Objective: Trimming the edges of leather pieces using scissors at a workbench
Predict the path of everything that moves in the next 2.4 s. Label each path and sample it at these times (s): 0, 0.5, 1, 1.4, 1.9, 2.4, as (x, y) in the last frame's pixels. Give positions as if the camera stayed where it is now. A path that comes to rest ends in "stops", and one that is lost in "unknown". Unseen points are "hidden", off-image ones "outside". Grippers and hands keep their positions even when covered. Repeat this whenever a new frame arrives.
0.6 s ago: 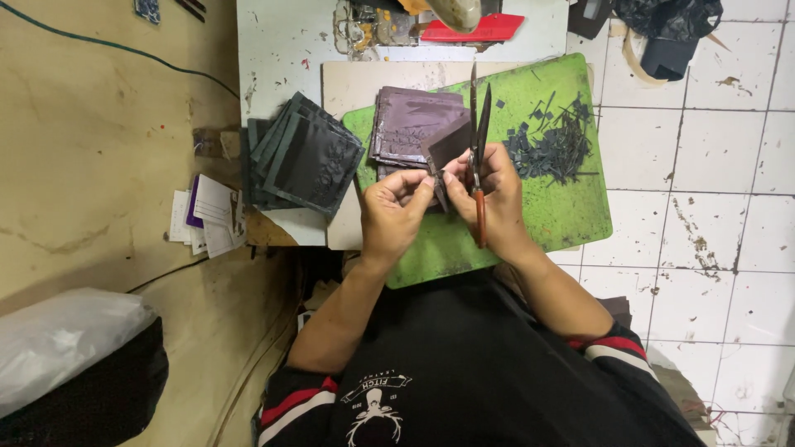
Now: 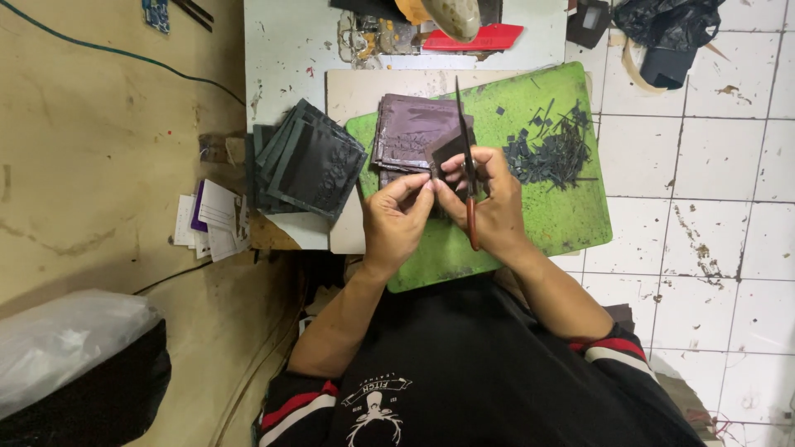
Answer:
orange-handled scissors: (470, 169) (452, 172) (451, 173) (467, 163) (464, 164) (454, 170)

